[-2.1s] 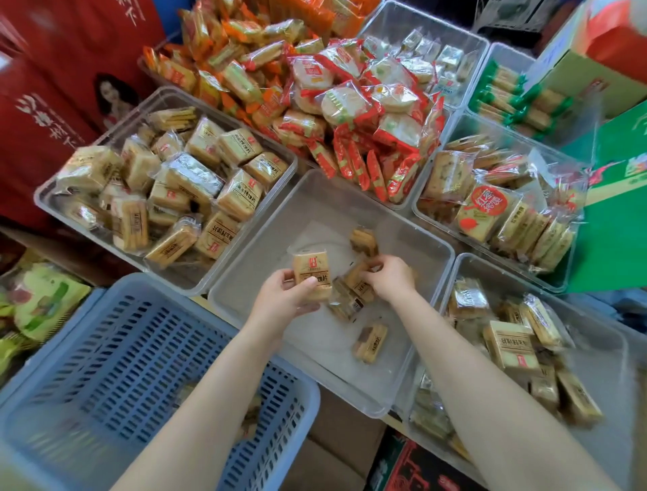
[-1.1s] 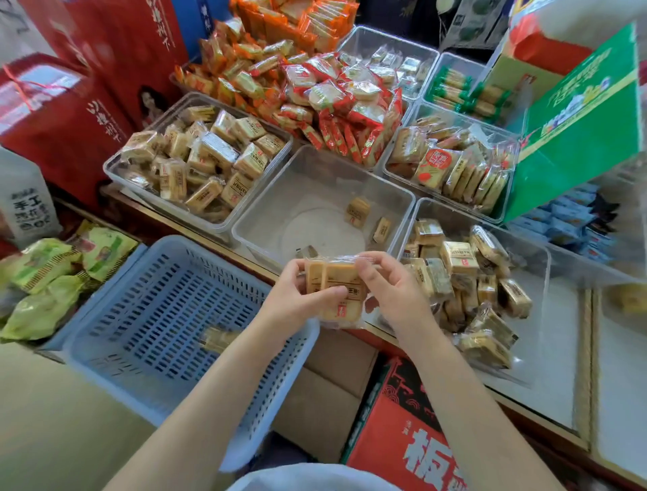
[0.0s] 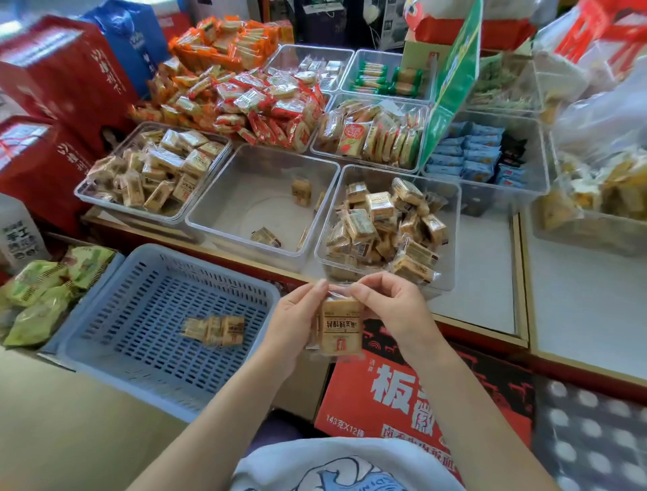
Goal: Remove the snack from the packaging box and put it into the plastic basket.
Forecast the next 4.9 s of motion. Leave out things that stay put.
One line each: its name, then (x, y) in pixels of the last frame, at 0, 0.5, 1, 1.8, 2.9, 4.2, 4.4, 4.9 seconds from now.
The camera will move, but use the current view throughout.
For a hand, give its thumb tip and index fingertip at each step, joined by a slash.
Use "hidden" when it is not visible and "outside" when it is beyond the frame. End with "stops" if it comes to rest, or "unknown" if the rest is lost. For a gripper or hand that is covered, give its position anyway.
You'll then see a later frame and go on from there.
clear-wrapped cracker packet: (315, 326) (335, 314) (334, 307) (338, 314) (353, 295) (328, 280) (331, 280) (327, 299)
clear-wrapped cracker packet: (341, 325) (364, 312) (370, 295) (387, 324) (390, 316) (369, 284) (370, 284) (367, 296)
left hand: (322, 280)/(339, 291) (359, 302)/(354, 284) (339, 287)/(330, 256) (344, 287)/(344, 283) (386, 309)/(361, 290) (338, 283)/(333, 272) (347, 295)/(333, 269) (332, 287)/(329, 276)
right hand: (351, 285)/(351, 290) (375, 267)/(375, 274) (373, 281)/(369, 272) (365, 287)/(375, 288) (380, 267)/(370, 276) (372, 282)/(371, 270) (364, 295)/(367, 271) (367, 283)/(360, 287)

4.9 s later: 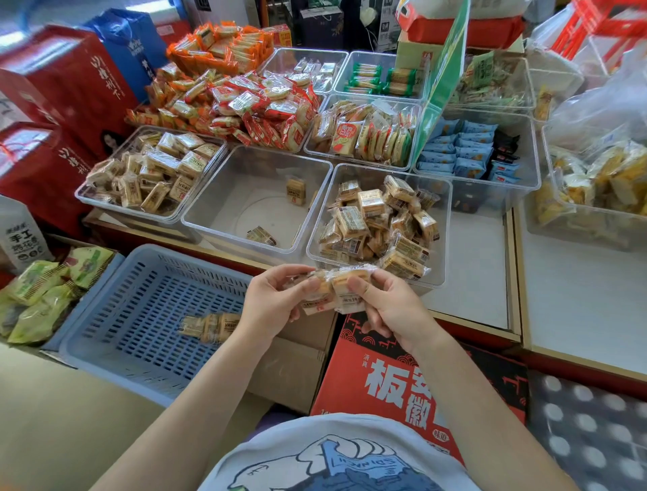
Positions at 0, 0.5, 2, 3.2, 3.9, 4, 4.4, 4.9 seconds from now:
clear-wrapped cracker packet: (312, 292) (308, 305) (314, 312) (353, 217) (355, 234) (356, 236) (332, 228) (332, 228)
clear-wrapped cracker packet: (350, 289) (345, 298) (350, 309) (400, 230) (387, 213) (382, 216) (370, 216) (376, 223)
left hand: (317, 280)/(314, 269) (307, 273)/(309, 268) (326, 267)/(327, 272) (366, 224)/(359, 209) (365, 228)/(357, 217) (364, 235)/(357, 221) (331, 234)/(322, 214) (228, 222)/(202, 210)
right hand: (349, 275)/(344, 280) (343, 281)/(336, 285) (346, 271)/(340, 277) (399, 217)/(410, 214) (378, 198)/(396, 194) (372, 201)/(393, 202) (348, 202)/(384, 193) (260, 214)/(266, 212)

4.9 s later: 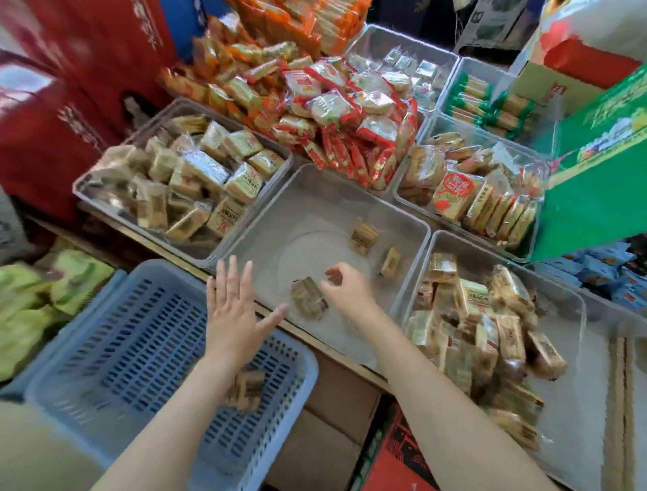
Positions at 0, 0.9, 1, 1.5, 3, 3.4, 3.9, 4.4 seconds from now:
clear-wrapped cracker packet: (308, 298) (338, 250) (337, 250) (321, 251) outside outside outside outside
clear-wrapped cracker packet: (364, 237) (364, 237) (364, 237) (356, 236) outside outside outside outside
left hand: (287, 302)/(248, 261) (326, 236)/(332, 243) (327, 240)/(333, 241) (312, 237)/(312, 238) outside outside outside outside
right hand: (323, 280)/(328, 273) (331, 242)/(339, 245) (339, 236)/(347, 241) (353, 236)/(367, 231) outside outside outside outside

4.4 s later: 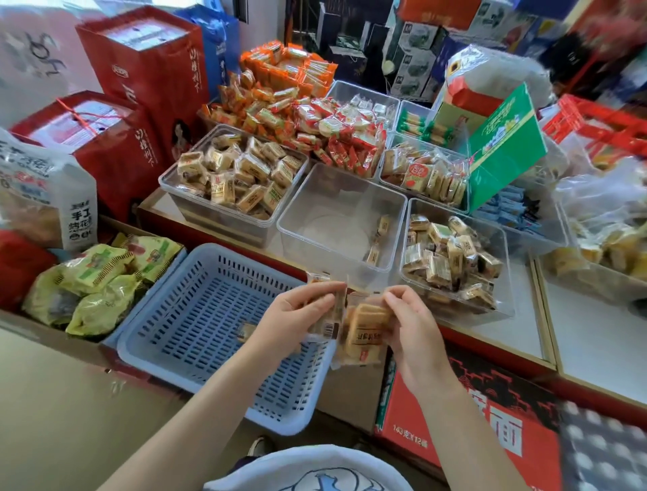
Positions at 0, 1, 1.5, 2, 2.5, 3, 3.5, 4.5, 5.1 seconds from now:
clear-wrapped cracker packet: (326, 309) (301, 324) (312, 326) (314, 314) (302, 314) (307, 316) (289, 268) (285, 278) (287, 285)
clear-wrapped cracker packet: (364, 332) (359, 365) (361, 372) (352, 365) (349, 348) (341, 337) (333, 352) (331, 360) (290, 313)
left hand: (330, 297)/(346, 288) (312, 311)/(312, 296) (324, 317)/(328, 296) (337, 316)/(330, 288) (319, 287)/(319, 288) (309, 286)/(312, 290) (294, 275)/(299, 262) (300, 285)/(295, 269) (295, 285)/(291, 281)
right hand: (381, 295)/(373, 303) (341, 303)/(341, 311) (342, 307)/(343, 316) (337, 296)/(328, 312) (329, 286)/(331, 292) (331, 281)/(334, 289) (315, 283)/(315, 297) (322, 294)/(316, 309) (313, 294)/(319, 291)

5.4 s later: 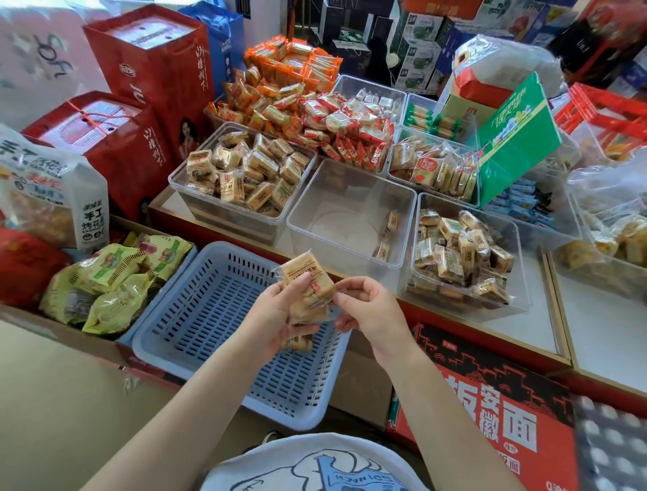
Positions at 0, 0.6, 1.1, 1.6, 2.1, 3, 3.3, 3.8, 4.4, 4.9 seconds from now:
clear-wrapped cracker packet: (307, 280) (335, 262) (384, 282) (507, 266) (505, 255) (474, 216) hidden hidden hidden hidden
clear-wrapped cracker packet: (306, 311) (326, 291) (365, 279) (473, 253) (472, 246) (441, 239) hidden hidden hidden hidden
clear-wrapped cracker packet: (392, 222) (392, 222) (392, 222) (392, 222) (392, 222) (392, 222) (391, 226) (390, 234) (374, 237) (366, 255)
left hand: (308, 276)/(315, 283) (340, 287)/(328, 267) (390, 281)/(362, 273) (469, 256)/(454, 248) (469, 263)/(468, 238) (405, 246)/(382, 237) (355, 228)/(335, 226) (350, 229)/(334, 223) (354, 227)/(338, 222) (363, 243)/(335, 233)
right hand: (332, 295)/(334, 290) (357, 279)/(356, 279) (411, 277)/(398, 284) (505, 256)/(493, 254) (506, 249)/(513, 239) (440, 212)/(436, 214) (370, 211)/(375, 204) (373, 241)/(380, 226) (359, 234)/(363, 237) (357, 259)/(359, 252)

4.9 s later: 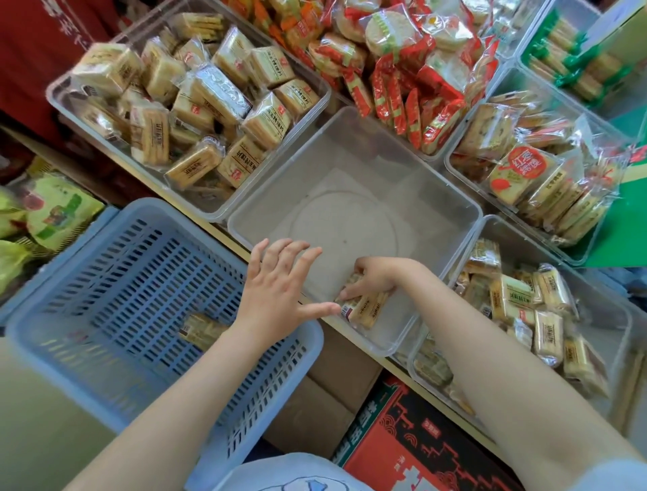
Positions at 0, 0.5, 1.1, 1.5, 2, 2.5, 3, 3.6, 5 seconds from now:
clear-wrapped cracker packet: (354, 296) (370, 278) outside outside outside outside outside outside outside
clear-wrapped cracker packet: (371, 308) (377, 297) hidden hidden hidden outside outside outside outside
left hand: (340, 300)/(312, 253) (363, 303)/(328, 249) (440, 469)/(418, 430) outside outside outside outside outside outside
right hand: (339, 294)/(355, 271) (363, 269)/(368, 249) (486, 475)/(464, 454) outside outside outside outside outside outside

